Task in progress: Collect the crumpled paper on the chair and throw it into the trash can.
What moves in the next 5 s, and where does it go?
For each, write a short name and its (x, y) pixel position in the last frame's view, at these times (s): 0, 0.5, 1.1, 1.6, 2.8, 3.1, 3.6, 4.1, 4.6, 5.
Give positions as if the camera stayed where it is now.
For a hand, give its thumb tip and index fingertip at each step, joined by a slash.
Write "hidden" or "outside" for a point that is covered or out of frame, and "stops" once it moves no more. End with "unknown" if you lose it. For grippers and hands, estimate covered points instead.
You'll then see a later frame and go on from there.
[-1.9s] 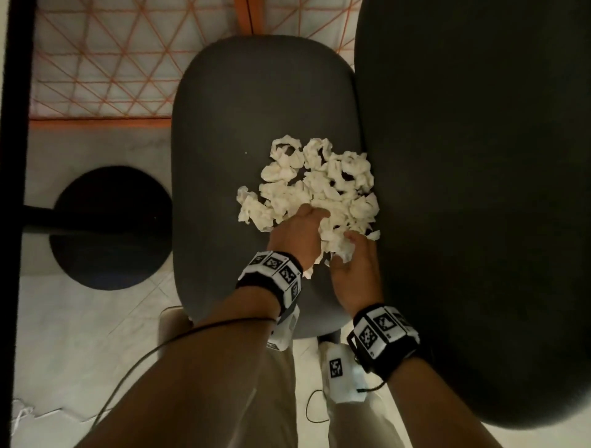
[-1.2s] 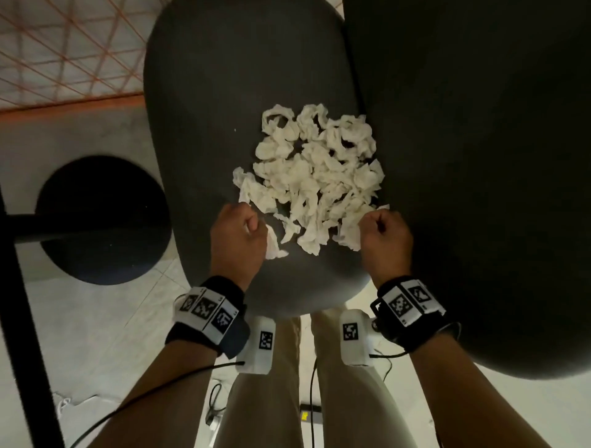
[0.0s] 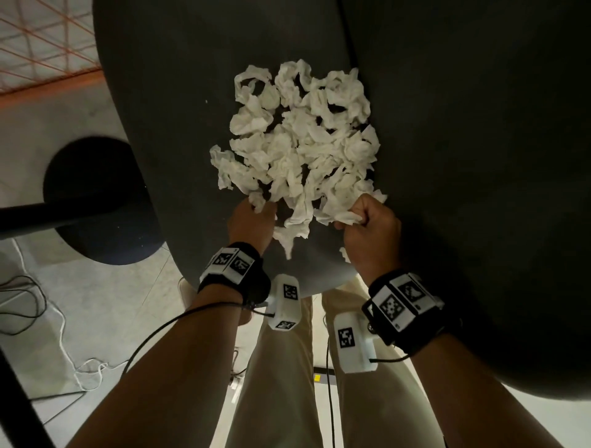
bunch of crumpled white paper: (266, 218) (274, 208) (283, 229) (279, 220) (252, 213) (218, 245) (207, 294) (239, 365) (222, 409) (227, 389)
bunch of crumpled white paper: (345, 212) (330, 191) (340, 206) (338, 207) (343, 225) (333, 227) (297, 250) (280, 308) (264, 369) (263, 351)
left hand: (274, 202)/(275, 207) (273, 196)/(278, 197) (284, 217)/(278, 216) (279, 201)/(276, 220) (251, 201)/(254, 194) (204, 221)/(219, 215) (183, 256)/(205, 264) (271, 360)/(252, 362) (220, 386)/(245, 401) (228, 375)/(244, 384)
right hand: (346, 221)/(351, 229) (315, 200)/(327, 167) (357, 197)/(358, 197) (320, 202)/(343, 195) (354, 184)/(337, 197) (338, 204)/(343, 200) (277, 194)/(266, 209) (277, 297)/(262, 297) (222, 354)/(245, 367) (228, 344)/(252, 340)

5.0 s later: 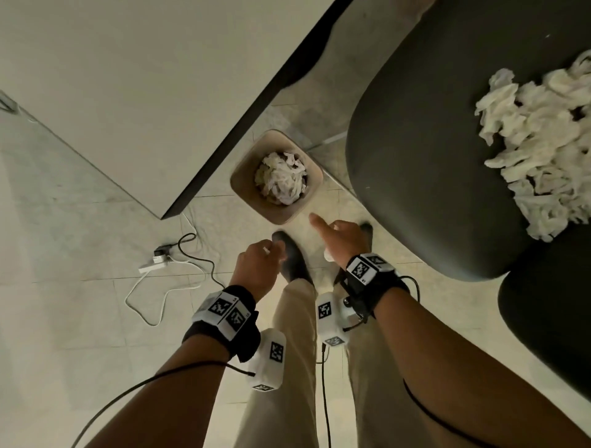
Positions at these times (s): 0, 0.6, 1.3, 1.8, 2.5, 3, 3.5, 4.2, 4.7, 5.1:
bunch of crumpled white paper: (268, 249) (278, 191) hidden hidden hidden hidden hidden hidden hidden hidden
bunch of crumpled white paper: (329, 254) (297, 195) hidden hidden hidden hidden hidden hidden hidden hidden
bunch of crumpled white paper: hidden hidden hidden hidden hidden (521, 88) (521, 90) (509, 106) (503, 95) (559, 73)
bunch of crumpled white paper: hidden hidden hidden hidden hidden (560, 158) (566, 196) (563, 165) outside outside
left hand: (282, 240)/(286, 261) (293, 201)/(280, 190) (280, 207)/(278, 191) (370, 235)/(386, 227) (508, 126)/(523, 111) (508, 105)/(527, 86) (531, 80)/(509, 95) (519, 128)/(508, 104) (502, 93)/(506, 95) (583, 82)/(554, 80)
right hand: (312, 217)/(320, 237) (290, 191)/(300, 182) (303, 210)/(298, 203) (441, 226)/(430, 216) (574, 166)/(587, 160) (546, 151)/(559, 142) (580, 192)/outside (567, 158)/(560, 173) outside outside

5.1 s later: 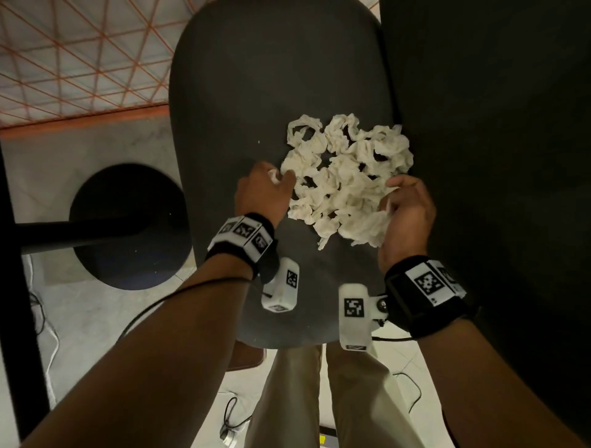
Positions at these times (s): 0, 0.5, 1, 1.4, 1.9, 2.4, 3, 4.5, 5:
bunch of crumpled white paper: (276, 176) (263, 190) (284, 219) (277, 217) (314, 267) (303, 257) (305, 225) (326, 268) (315, 249)
bunch of crumpled white paper: (371, 224) (331, 224) (352, 248) (354, 236) (358, 256) (340, 249) (378, 251) (351, 255) (335, 252)
left hand: (292, 170)/(281, 176) (269, 187)/(268, 194) (306, 209)/(287, 210) (290, 216)/(287, 218) (328, 250)/(317, 248) (298, 267)/(309, 266) (311, 226)/(301, 214) (344, 274)/(338, 267) (324, 240)/(329, 234)
right hand: (391, 198)/(387, 185) (315, 233)/(322, 217) (348, 224)/(367, 232) (365, 228)/(363, 214) (371, 212)/(370, 216) (345, 243)/(343, 238) (382, 235)/(386, 237) (354, 231)/(358, 226) (339, 238)/(326, 233)

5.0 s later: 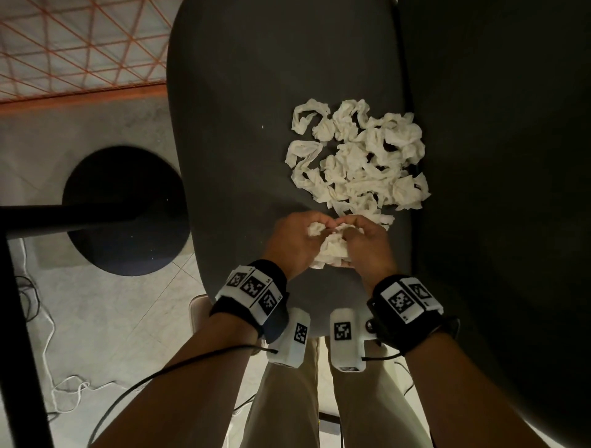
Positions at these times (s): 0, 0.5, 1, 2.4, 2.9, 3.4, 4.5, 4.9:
bunch of crumpled white paper: (319, 242) (267, 243) (279, 222) (262, 416) (226, 357) hidden hidden hidden
bunch of crumpled white paper: (340, 245) (361, 245) (379, 266) (266, 378) (238, 346) hidden hidden hidden
left hand: (329, 232)/(334, 227) (298, 249)/(279, 250) (305, 206)/(301, 233) (271, 411)/(269, 409) (234, 361)/(221, 354) (233, 352)/(215, 340) (304, 285)/(315, 280) (318, 221)/(331, 213)
right hand: (345, 231)/(331, 225) (355, 230)/(367, 225) (388, 191)/(372, 238) (265, 390)/(261, 390) (235, 353)/(225, 332) (236, 340)/(232, 310) (358, 276)/(351, 264) (369, 258)/(371, 240)

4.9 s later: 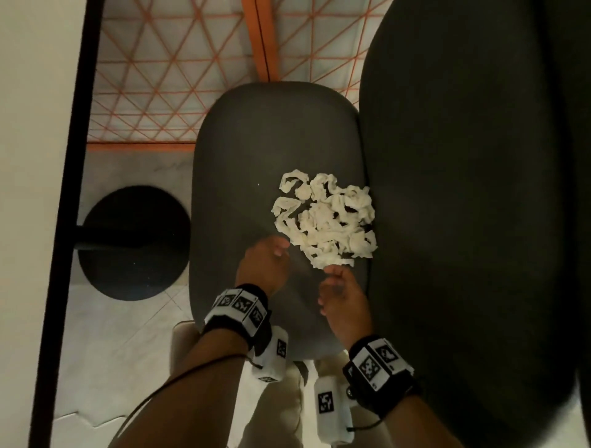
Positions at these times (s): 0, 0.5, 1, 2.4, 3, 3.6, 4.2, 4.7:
bunch of crumpled white paper: hidden (291, 220) (275, 237) (276, 237) (282, 228) (299, 230) (292, 230) (315, 236)
bunch of crumpled white paper: hidden (320, 257) (323, 261) (332, 245) (338, 255) (336, 228) (359, 250) (357, 238)
left hand: (285, 254)/(294, 249) (291, 231)/(296, 218) (270, 221)/(277, 226) (274, 203)/(273, 214) (285, 216)/(281, 218) (310, 223)/(305, 225) (303, 219)/(305, 224) (318, 237)/(318, 229)
right hand: (319, 285)/(320, 271) (322, 269)/(325, 250) (342, 256)/(335, 269) (324, 240)/(335, 242) (333, 254)/(337, 257) (328, 222)/(331, 215) (354, 248)/(354, 245) (347, 243)/(370, 229)

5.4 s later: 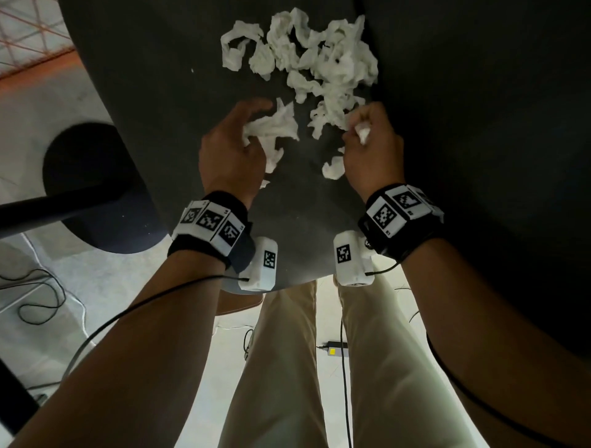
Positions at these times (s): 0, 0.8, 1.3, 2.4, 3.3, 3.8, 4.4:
bunch of crumpled white paper: (272, 135) (274, 134) (285, 148) (283, 175) (270, 336) (242, 315) (223, 300)
bunch of crumpled white paper: (346, 148) (337, 163) (344, 179) (322, 198) (311, 301) (275, 337) (237, 285)
left hand: (251, 143)/(266, 106) (261, 142)/(264, 135) (273, 78)/(281, 127) (270, 179)/(290, 150) (275, 323)/(282, 319) (233, 338)/(254, 347) (234, 303)/(216, 293)
right hand: (353, 134)/(351, 122) (340, 149)/(342, 149) (340, 104)/(345, 154) (294, 156)/(286, 169) (254, 290)/(276, 296) (235, 334)/(253, 335) (212, 280)/(224, 270)

